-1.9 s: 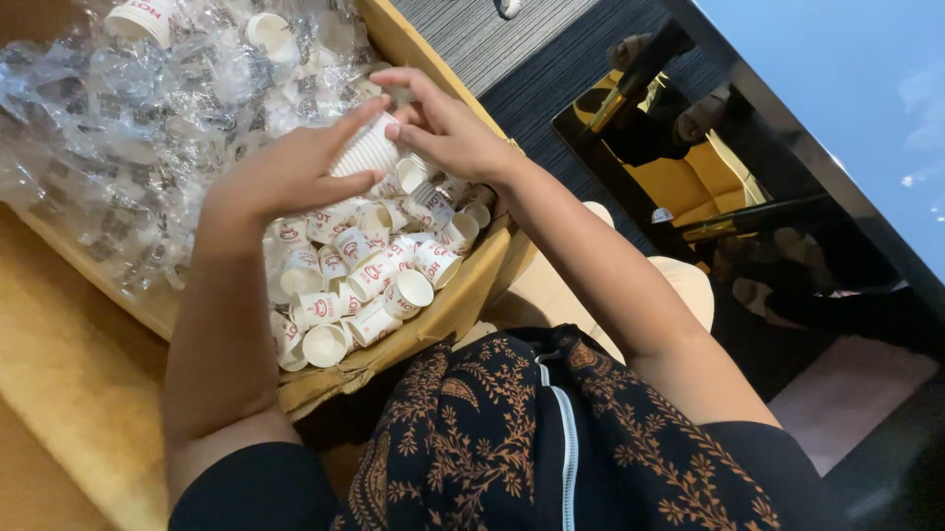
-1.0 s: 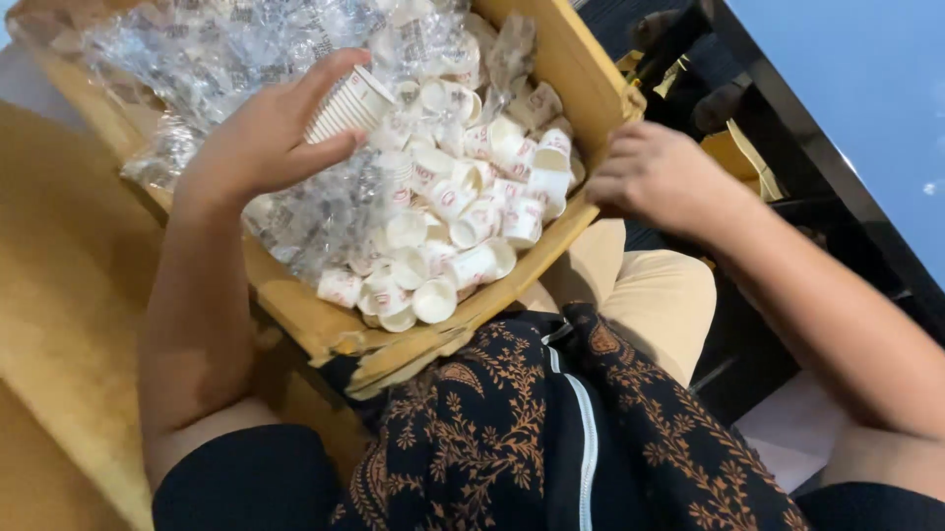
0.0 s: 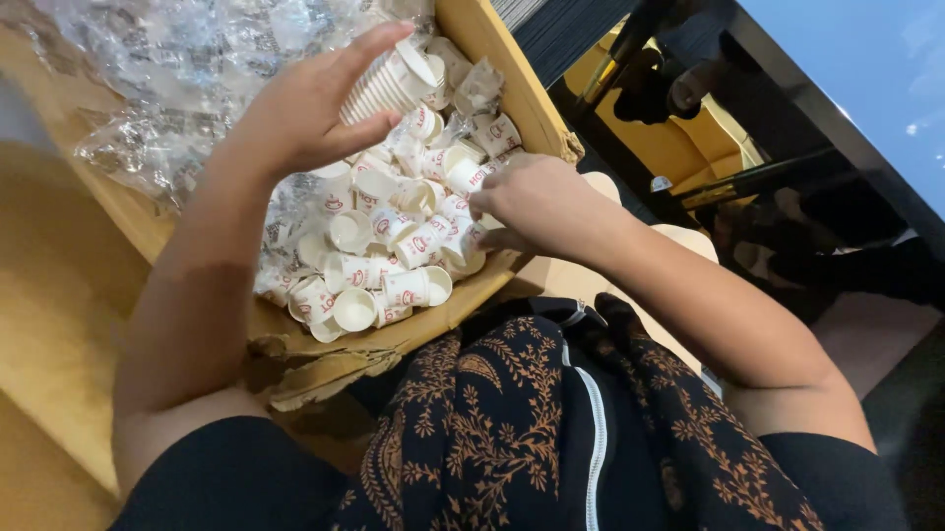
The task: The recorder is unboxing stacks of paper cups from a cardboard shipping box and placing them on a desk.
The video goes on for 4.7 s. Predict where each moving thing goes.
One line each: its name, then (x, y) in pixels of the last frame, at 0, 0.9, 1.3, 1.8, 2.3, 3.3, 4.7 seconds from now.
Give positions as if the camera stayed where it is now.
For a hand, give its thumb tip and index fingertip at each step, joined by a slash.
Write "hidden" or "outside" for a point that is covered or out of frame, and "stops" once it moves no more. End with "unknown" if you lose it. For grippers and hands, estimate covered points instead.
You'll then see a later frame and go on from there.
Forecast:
tall stack of paper cups: (384, 89) (392, 111) (351, 91) (368, 94) (379, 100) (376, 94) (371, 87)
white paper cup with red print: hidden (439, 221) (391, 38) hidden hidden hidden hidden
left hand: (394, 121)/(407, 34) (412, 141)/(418, 65) (368, 120)/(360, 21) (386, 127)/(392, 45) (407, 129)/(405, 54) (398, 117)/(399, 38) (394, 108)/(398, 24)
right hand: (484, 255)/(493, 219) (448, 232)/(438, 213) (420, 60)/(411, 17) (440, 50)/(440, 36) (428, 203)/(419, 192) (453, 133)/(437, 124) (447, 103)/(456, 84)

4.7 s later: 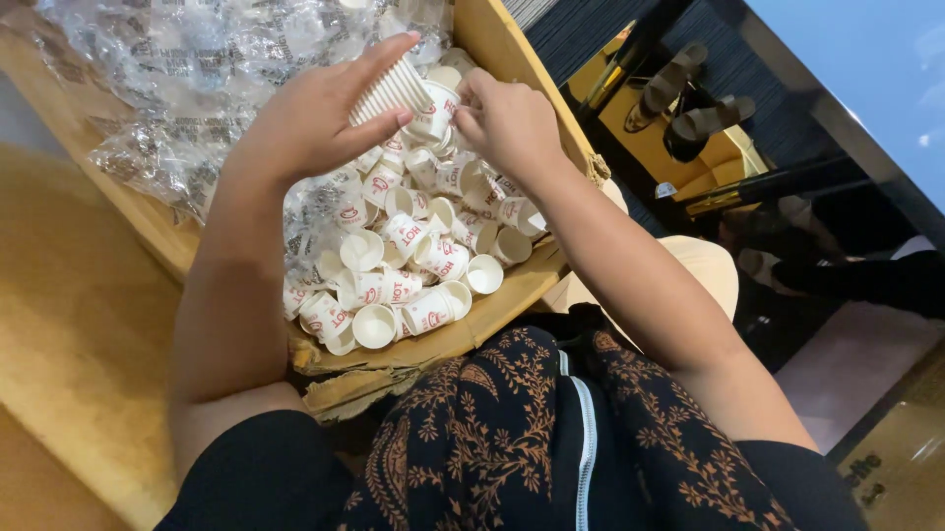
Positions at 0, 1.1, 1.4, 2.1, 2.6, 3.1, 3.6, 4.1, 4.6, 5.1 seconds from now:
tall stack of paper cups: (384, 99) (386, 101) (384, 102) (400, 146) (386, 120) (390, 114) (372, 148) (357, 105) (367, 118) (372, 114)
white paper cup with red print: hidden hidden hidden hidden hidden hidden hidden hidden (429, 191) (447, 90)
left hand: (406, 120)/(411, 39) (407, 121)/(412, 50) (403, 120)/(409, 49) (419, 160)/(442, 94) (399, 129)/(418, 53) (394, 128)/(407, 48) (382, 157)/(398, 82) (369, 106)/(385, 35) (384, 118)/(398, 55) (384, 115)/(398, 45)
right hand: (457, 114)/(465, 96) (447, 152)/(451, 95) (459, 159)/(454, 136) (432, 106)/(405, 63) (453, 206)/(443, 205) (434, 89)/(431, 99) (428, 161)/(420, 182) (427, 221)/(404, 196) (442, 222)/(430, 170) (450, 118)/(448, 73)

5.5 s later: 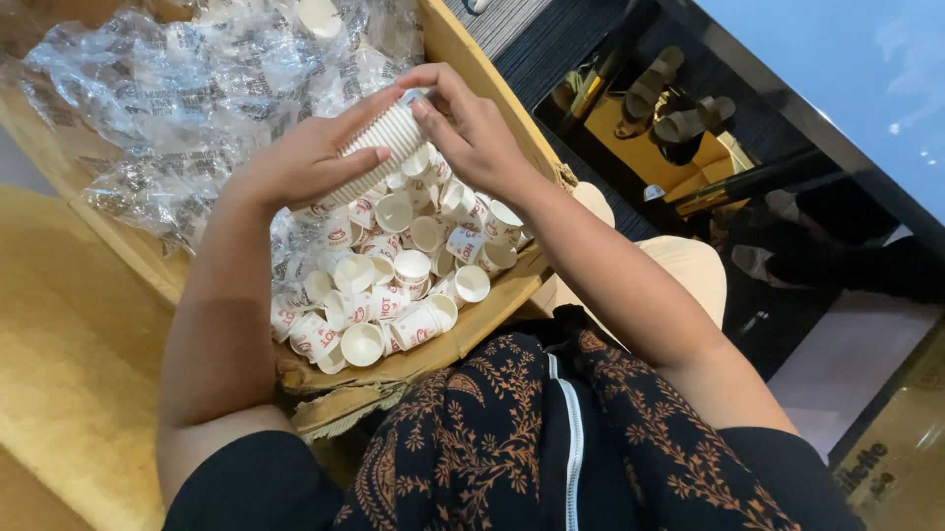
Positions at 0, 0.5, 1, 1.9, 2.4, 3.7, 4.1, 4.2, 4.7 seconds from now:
tall stack of paper cups: (372, 150) (354, 119) (354, 130) (374, 162) (370, 144) (355, 129) (343, 130) stops
left hand: (382, 161)/(397, 93) (361, 126)/(361, 53) (363, 136)/(372, 75) (382, 147)/(396, 98) (377, 146)/(391, 93) (361, 136)/(370, 75) (352, 134)/(355, 68) stops
right hand: (420, 112)/(409, 87) (432, 195)/(425, 170) (455, 201)/(430, 194) (417, 113)/(404, 91) (425, 86)/(434, 22) unknown

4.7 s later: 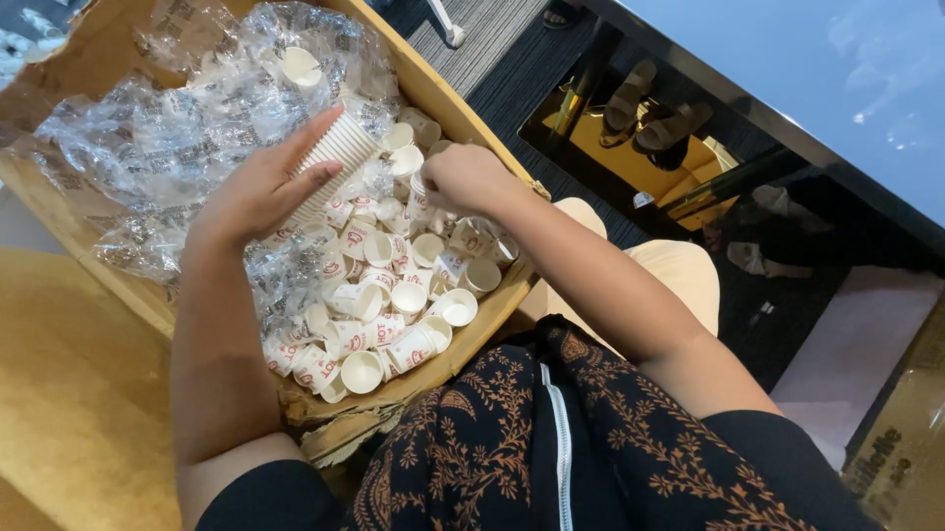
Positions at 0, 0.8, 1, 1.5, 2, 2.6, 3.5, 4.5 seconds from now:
right hand: (440, 206)/(442, 198) (390, 139)/(371, 137) (401, 152)/(395, 148) (446, 222)/(433, 194) (414, 209)/(423, 187) (414, 205)/(440, 185) (436, 228)/(427, 212) (413, 201)/(402, 171)

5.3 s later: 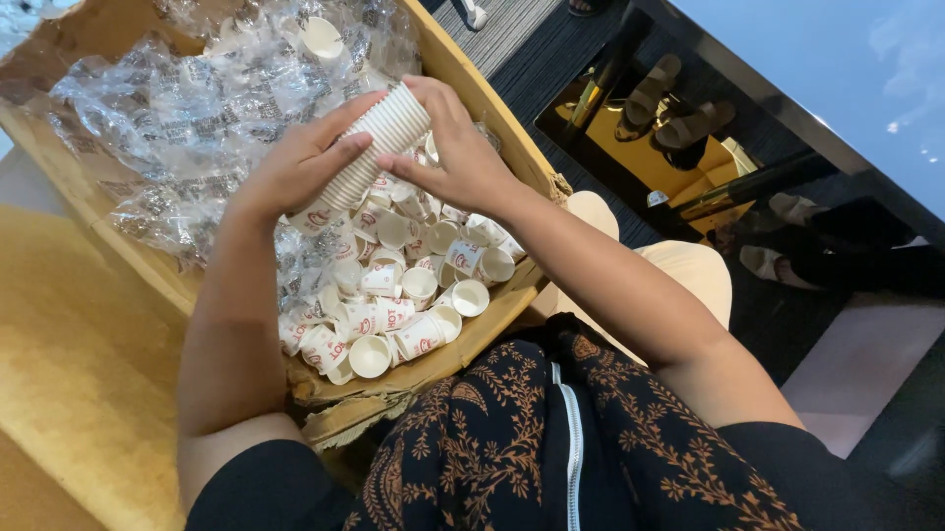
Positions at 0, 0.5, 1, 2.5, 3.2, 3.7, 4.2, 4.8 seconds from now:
tall stack of paper cups: (369, 148) (446, 150) outside outside stops
short stack of paper cups: hidden hidden hidden hidden (394, 179) (357, 152) (365, 169) (367, 184)
left hand: (369, 145)/(380, 97) (409, 80)/(463, 99) outside/(776, 15) (402, 268)/(398, 248) (392, 211)/(390, 149) (382, 172)/(354, 126) (401, 191)/(365, 153) (396, 217)/(372, 180)
right hand: (389, 163)/(400, 85) (436, 221)/(419, 121) (725, 38)/outside (410, 262)/(408, 244) (423, 188)/(406, 159) (455, 227)/(435, 208) (431, 165)/(434, 154) (364, 183)/(361, 155)

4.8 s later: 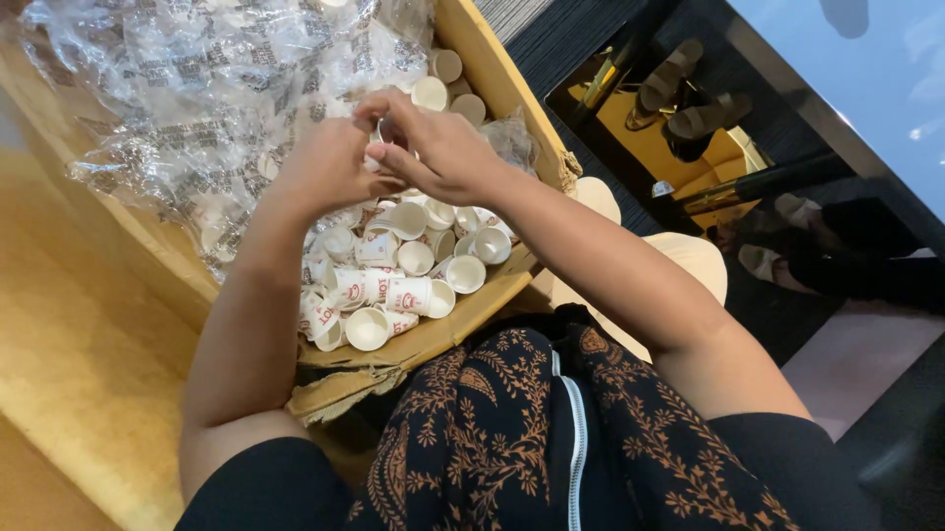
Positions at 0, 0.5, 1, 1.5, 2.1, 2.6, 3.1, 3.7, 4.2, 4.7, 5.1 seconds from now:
short stack of paper cups: (378, 143) (350, 117) (383, 137) (365, 120) (377, 120) (351, 107) (356, 111) (399, 144) (363, 108) (358, 107) (354, 99)
white paper cup with red print: hidden hidden hidden hidden (401, 82) (402, 81) (393, 86) (409, 102) hidden hidden hidden
white paper cup with red print: hidden hidden hidden hidden hidden hidden hidden hidden hidden (406, 152) (414, 40)
left hand: (403, 181)/(381, 139) (387, 125)/(352, 102) (413, 173)/(403, 76) (401, 133)/(374, 96) (425, 149)/(385, 58) (398, 121)/(362, 67) (393, 120)/(382, 68) (429, 165)/(410, 91) (399, 112)/(369, 85) (396, 115)/(366, 81) (401, 115)/(365, 44)
right hand: (378, 141)/(377, 110) (431, 187)/(431, 184) (396, 146)/(387, 128) (479, 216)/(465, 218) (432, 104)/(437, 99) (426, 149)/(456, 140) (482, 240)/(467, 219) (424, 116)/(408, 72) (414, 214)/(374, 190) (422, 187)/(407, 136) (415, 65)/(429, 31)

